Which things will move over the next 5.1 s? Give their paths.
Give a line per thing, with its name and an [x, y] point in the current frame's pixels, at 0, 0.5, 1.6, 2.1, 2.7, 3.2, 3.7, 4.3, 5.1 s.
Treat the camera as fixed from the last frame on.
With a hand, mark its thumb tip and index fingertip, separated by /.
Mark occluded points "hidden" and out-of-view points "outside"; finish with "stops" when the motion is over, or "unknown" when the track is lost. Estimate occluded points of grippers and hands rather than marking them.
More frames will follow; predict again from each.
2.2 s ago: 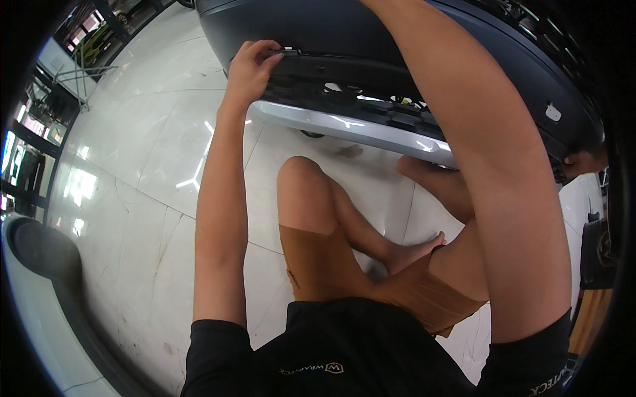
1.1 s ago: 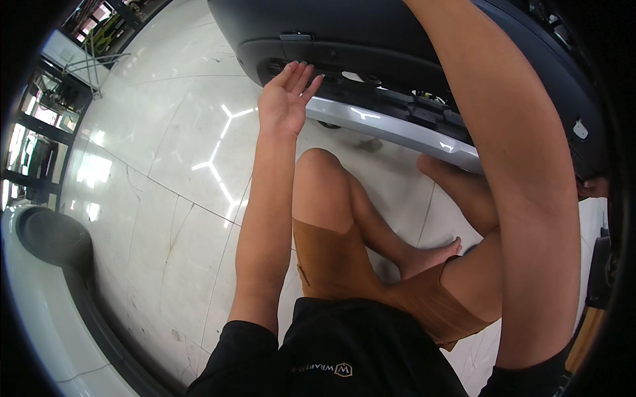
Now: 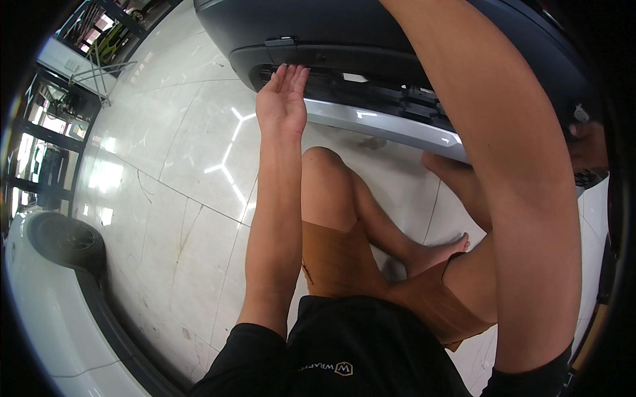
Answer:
small dark plastic cover cap: [281, 49] [281, 49] [281, 49] [287, 38] stops
dark grey Ford front bumper: [383, 24] [380, 18] [382, 22] [392, 24] [398, 25] [389, 24] [436, 1] stops
left hand: [271, 74]/[286, 65] [271, 70]/[288, 58] [280, 49]/[288, 51] [283, 28]/[269, 37] [267, 108]/[256, 105] [275, 120]/[286, 134] [289, 164]/[298, 172] [222, 248]/[206, 252] [222, 248]/[209, 251]
right hand: outside outside outside outside outside outside [371, 85]/[367, 69] [395, 145]/[398, 129] [339, 166]/[348, 160]

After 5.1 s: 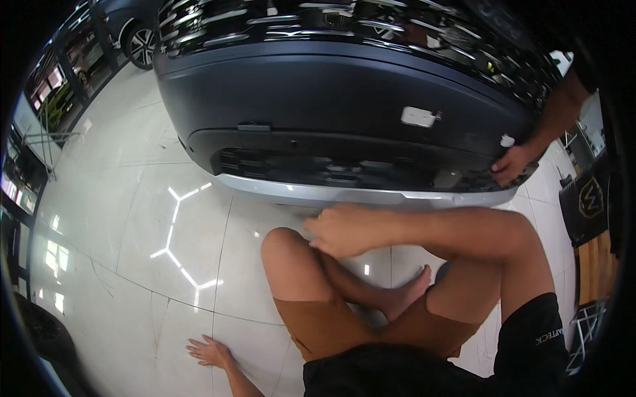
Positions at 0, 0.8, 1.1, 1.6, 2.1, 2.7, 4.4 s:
yellow and black screwdriver: hidden [478, 233] [478, 233] [432, 212] [413, 224] [346, 263] [278, 245]
left hand: [202, 337]/[188, 342] [272, 178]/[275, 183] [332, 192]/[345, 189] [327, 187]/[339, 182] [342, 193]/[358, 184] [329, 207]/[338, 204] unknown
right hand: [322, 246]/[327, 238] [493, 250]/[490, 229] [475, 216]/[459, 206] [423, 227]/[425, 226] [508, 243]/[504, 244] [305, 150]/[294, 158] [267, 154]/[255, 149]

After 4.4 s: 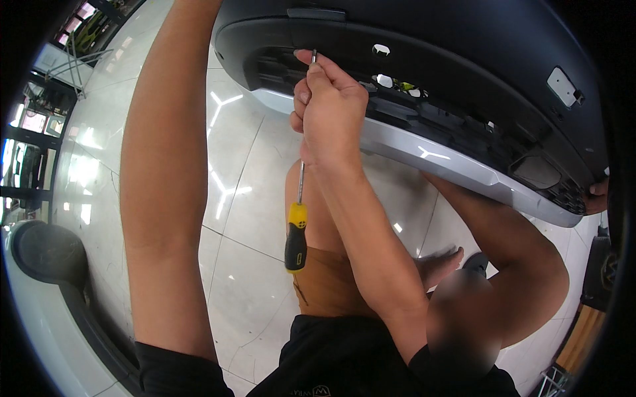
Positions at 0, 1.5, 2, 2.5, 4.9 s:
yellow and black screwdriver: [300, 198] [300, 198] [325, 166] [333, 166] [505, 377]

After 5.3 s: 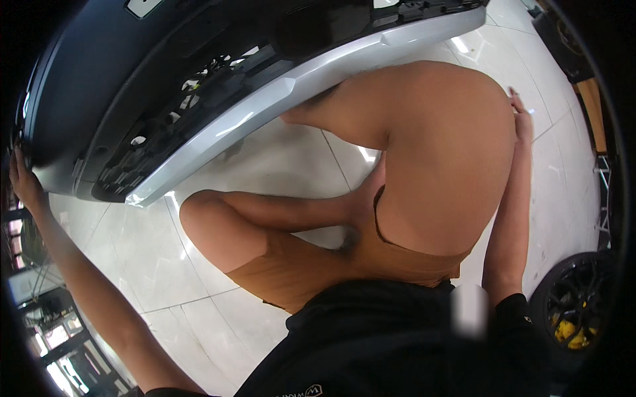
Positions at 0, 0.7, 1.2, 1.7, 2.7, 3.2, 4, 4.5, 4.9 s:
yellow and black screwdriver: [442, 246] [258, 216] [220, 234] [211, 248] [224, 201] [265, 210] [280, 201] [293, 194] [285, 155]
small dark plastic cover cap: [84, 174] [84, 174] [84, 174] [84, 174] [84, 174] [84, 174] [121, 214] [113, 190] [108, 181]
black lower grille panel with silver trim: [214, 79] [214, 79] [214, 79] [214, 79] [214, 79] [214, 79] [219, 164] [209, 151] [252, 124]
dark grey Ford front bumper: [104, 45] [182, 15] [180, 11] [177, 7] [136, 27] [139, 73] stops
right hand: [513, 95]/[508, 85] [132, 192]/[134, 192] [120, 176]/[120, 171] [117, 174]/[112, 181] [128, 174]/[127, 180] [159, 191]/[157, 197] [225, 176]/[209, 187] [160, 136]/[150, 168] [147, 166]/[116, 149]

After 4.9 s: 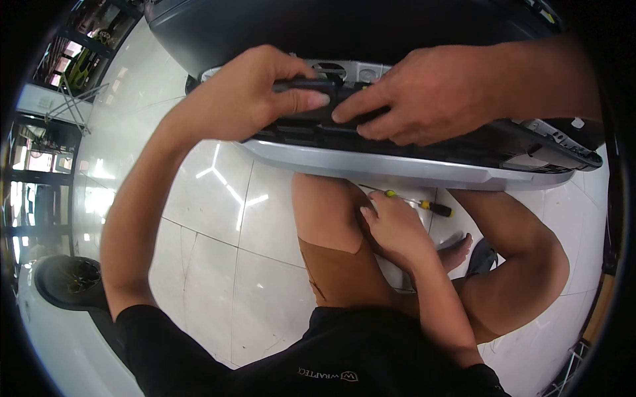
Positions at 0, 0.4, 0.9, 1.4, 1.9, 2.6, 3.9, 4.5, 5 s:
small dark plastic cover cap: [303, 91] [309, 80] [326, 94] [251, 230] [274, 234] stops
black lower grille panel with silver trim: [417, 149] [416, 135] [419, 144] [420, 137] [460, 142] [453, 129] [474, 130] [481, 136] [495, 144]
dark grey Ford front bumper: [397, 25] [397, 25] [397, 25] [397, 25] [397, 25] [448, 31] hidden hidden hidden
left hand: [321, 104]/[300, 101] [323, 90]/[310, 87] [339, 87]/[321, 95] [253, 218]/[257, 223] [247, 134]/[243, 120] unknown
right hand: [401, 141]/[397, 98] [498, 123]/[515, 94] [367, 110]/[376, 84] [358, 112]/[368, 83] [359, 100]/[365, 75] [509, 159]/[491, 153] [493, 137]/[465, 140] [491, 132]/[466, 138] [494, 134]/[469, 146]

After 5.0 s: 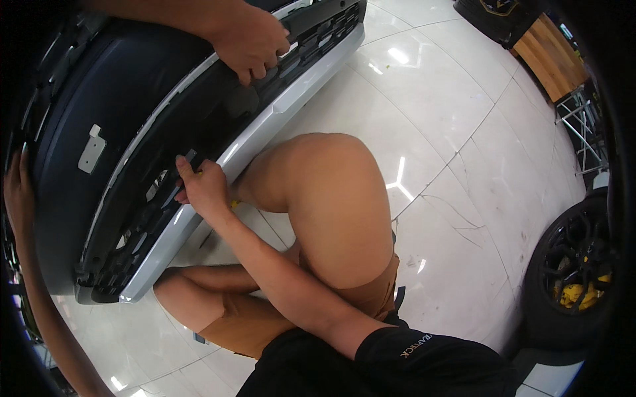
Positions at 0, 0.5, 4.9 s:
black lower grille panel with silver trim: [194, 151] [186, 153] [137, 195]
right hand: [176, 155]/[186, 178] [172, 154]/[182, 175] [138, 281]/[134, 270]

